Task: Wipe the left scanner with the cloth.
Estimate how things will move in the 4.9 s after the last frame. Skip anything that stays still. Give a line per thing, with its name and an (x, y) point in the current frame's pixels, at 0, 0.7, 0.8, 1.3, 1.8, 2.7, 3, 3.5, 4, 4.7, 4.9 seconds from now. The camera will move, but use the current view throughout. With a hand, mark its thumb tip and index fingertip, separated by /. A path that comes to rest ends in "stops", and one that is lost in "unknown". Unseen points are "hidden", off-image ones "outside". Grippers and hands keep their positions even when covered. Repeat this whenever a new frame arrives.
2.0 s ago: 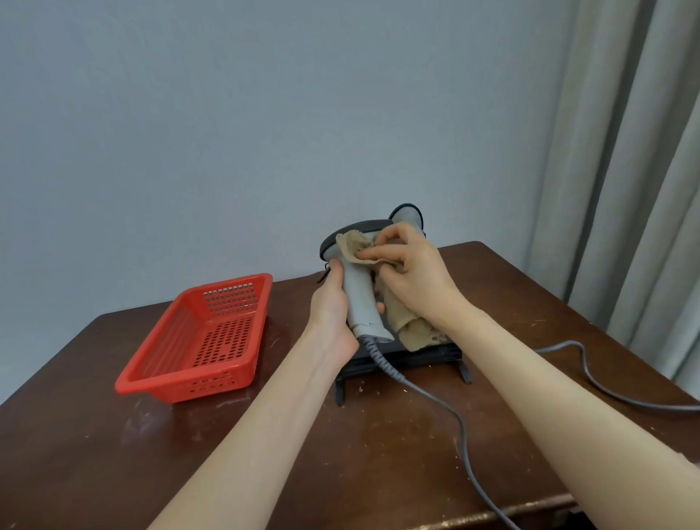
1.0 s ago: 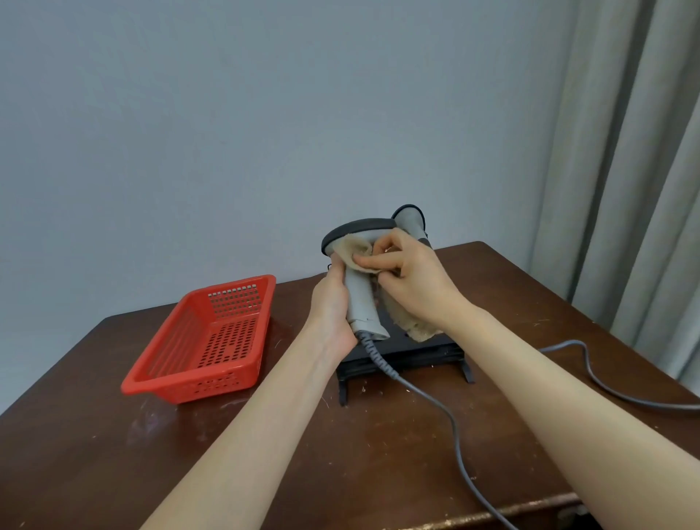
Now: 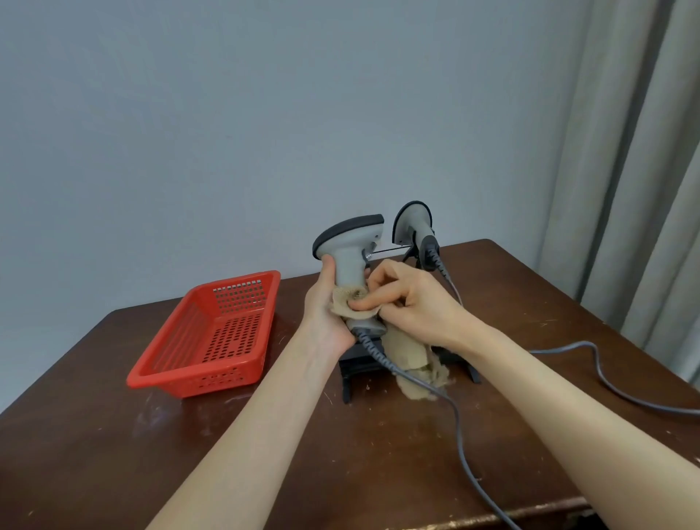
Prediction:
grey corded barcode scanner: (350, 267) (360, 273) (354, 268) (365, 272) (366, 271) (369, 276) (380, 277) (371, 277) (371, 272) (380, 274) (369, 265)
beige frayed cloth: (401, 342) (395, 310) (397, 330) (405, 317) (409, 323) (397, 313) (415, 305) (421, 325) (418, 329) (419, 308) (410, 336)
left hand: (328, 253)/(370, 266) (344, 254)/(377, 265) (335, 256)/(372, 273) (363, 265)/(378, 264) (363, 269)/(381, 266) (366, 277)/(380, 272) (372, 275)/(381, 260) (369, 291)/(363, 259) (391, 315)/(389, 276) (365, 259)/(398, 266) (341, 259)/(380, 258)
right hand: (375, 301)/(347, 299) (376, 277)/(349, 269) (371, 303)/(346, 304) (387, 284)/(360, 285) (388, 290)/(364, 295) (386, 290)/(358, 286) (402, 259)/(372, 250) (411, 275)/(387, 268) (401, 295)/(373, 297) (403, 261)/(379, 258) (393, 306)/(367, 307)

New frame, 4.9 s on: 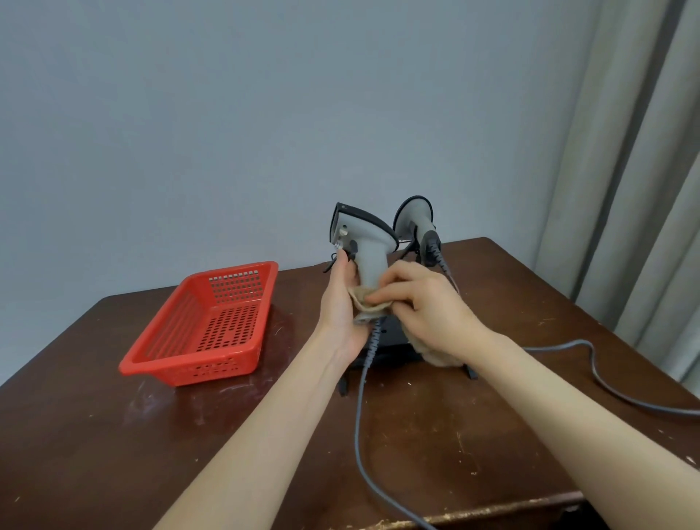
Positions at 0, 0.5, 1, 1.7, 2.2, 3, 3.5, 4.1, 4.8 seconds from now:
grey corded barcode scanner: (371, 258) (368, 266) (373, 268) (360, 265) (365, 263) (353, 273) (352, 271) (338, 255) (360, 269)
beige frayed cloth: (410, 330) (416, 340) (414, 324) (412, 323) (404, 308) (404, 311) (392, 303) (394, 333) (392, 300)
left hand: (343, 251)/(383, 251) (359, 272)/(382, 273) (368, 272)/(390, 271) (357, 265)/(380, 271) (354, 248)/(386, 267) (364, 266)/(366, 273) (344, 270)/(365, 276) (326, 254)/(353, 274) (348, 262)/(371, 270)
right hand: (394, 300)/(368, 300) (398, 296)/(369, 298) (402, 275)/(376, 273) (389, 297)/(366, 299) (384, 260)/(374, 250) (390, 263)/(381, 257) (381, 259)/(367, 248) (356, 308)/(349, 304) (377, 242)/(366, 236)

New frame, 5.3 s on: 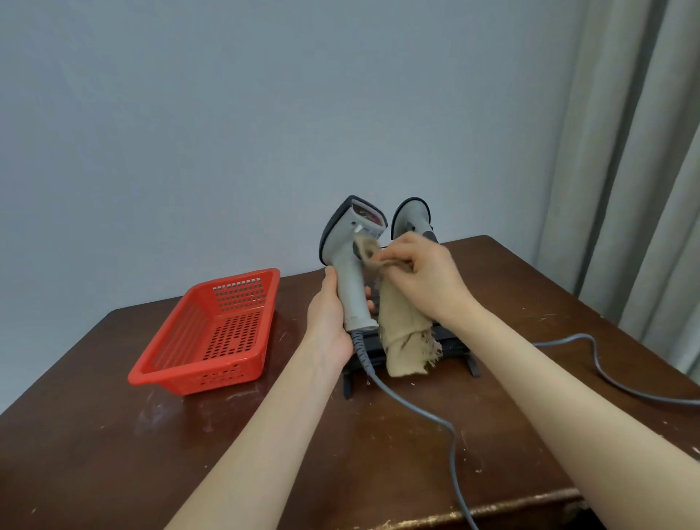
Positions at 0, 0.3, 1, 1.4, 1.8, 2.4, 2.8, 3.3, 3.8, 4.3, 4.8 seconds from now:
grey corded barcode scanner: (349, 266) (344, 260) (343, 261) (344, 277) (362, 309) (372, 316) (369, 313) (368, 313) (369, 312) (366, 313) (372, 318)
beige frayed cloth: (399, 314) (396, 323) (397, 334) (416, 317) (403, 300) (411, 323) (413, 317) (423, 321) (425, 315) (446, 305) (426, 329)
left hand: (336, 267)/(362, 278) (332, 264)/(359, 269) (332, 250)/(364, 267) (336, 272)/(359, 275) (348, 285)/(385, 301) (359, 291)/(393, 317) (357, 290)/(386, 311) (358, 291)/(382, 313) (359, 288)/(382, 310) (350, 291)/(379, 313) (361, 293)/(389, 317)
right hand: (379, 263)/(366, 258) (370, 300)/(360, 300) (366, 301)/(360, 298) (402, 271)/(391, 267) (392, 245)/(371, 236) (396, 268)/(373, 257) (401, 266)/(380, 252) (404, 261)/(381, 258) (406, 256)/(383, 256) (431, 239)/(409, 235) (400, 265)/(376, 254)

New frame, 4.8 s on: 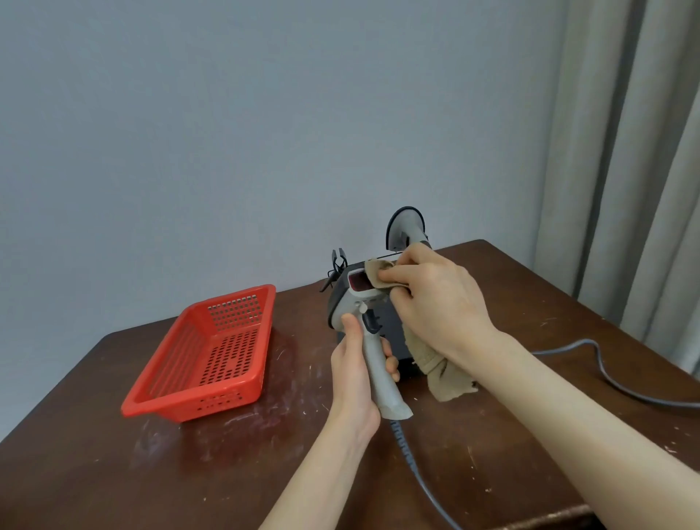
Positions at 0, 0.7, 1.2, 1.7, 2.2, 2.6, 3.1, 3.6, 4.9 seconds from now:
beige frayed cloth: (425, 344) (434, 332) (417, 343) (439, 327) (420, 341) (425, 345) (459, 323) (425, 350) (415, 354)
left hand: (357, 310)/(388, 332) (361, 303)/(389, 331) (365, 301)/(396, 324) (357, 309)/(386, 333) (372, 310)/(397, 338) (370, 311)/(393, 341) (360, 307)/(385, 330) stops
right hand: (396, 279)/(371, 269) (401, 259)/(386, 257) (383, 275)/(357, 265) (411, 259)/(401, 256) (389, 278)/(376, 267) (384, 288)/(373, 273) (416, 248)/(410, 253) (399, 279)/(370, 272) (394, 286)/(367, 277)

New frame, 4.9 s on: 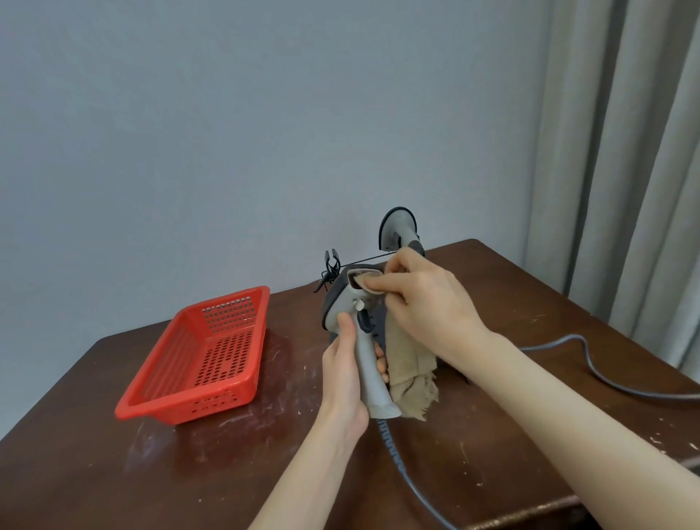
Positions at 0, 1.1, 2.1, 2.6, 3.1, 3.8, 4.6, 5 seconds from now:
beige frayed cloth: (406, 352) (436, 338) (426, 350) (430, 350) (406, 353) (408, 359) (413, 339) (406, 350)
right hand: (384, 285)/(358, 277) (408, 290)/(386, 288) (411, 283)/(388, 284) (407, 282)/(388, 288) (373, 290)/(360, 282) (382, 295)/(356, 284) (401, 279)/(378, 282) (389, 290)/(364, 284)

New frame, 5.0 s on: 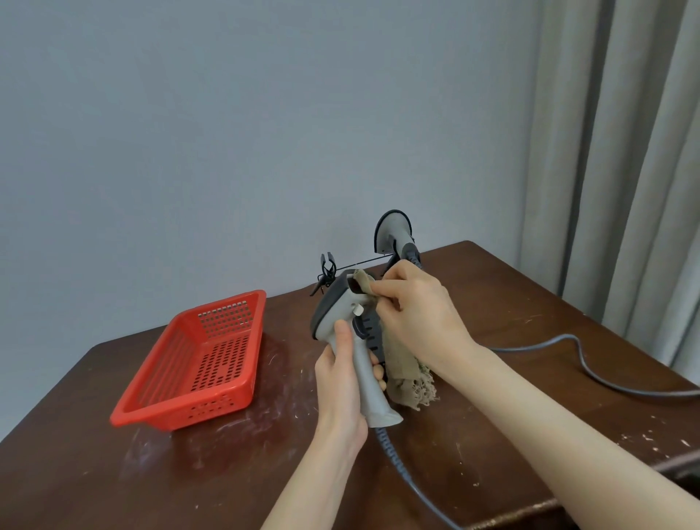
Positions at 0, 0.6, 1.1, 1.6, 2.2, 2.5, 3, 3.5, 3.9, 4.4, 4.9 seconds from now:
beige frayed cloth: (401, 352) (434, 322) (387, 337) (389, 326) (421, 319) (401, 332) (406, 326) (405, 335) (420, 337) (422, 343) (432, 358)
left hand: (346, 318)/(369, 338) (331, 322)/(363, 338) (339, 313)/(379, 330) (353, 314)/(381, 335) (349, 319)/(372, 343) (352, 315)/(374, 341) (355, 318)/(376, 343) (354, 322)/(370, 342) (346, 324)/(365, 343) (348, 324)/(366, 348) (359, 320)/(369, 340)
right hand: (384, 293)/(359, 287) (437, 280)/(423, 275) (370, 331)/(361, 331) (382, 287)/(354, 286) (408, 272)/(391, 265) (379, 287)/(355, 285) (386, 282)/(371, 277) (407, 282)/(392, 282) (412, 279)/(401, 273) (404, 289)/(382, 299) (416, 292)/(390, 294)

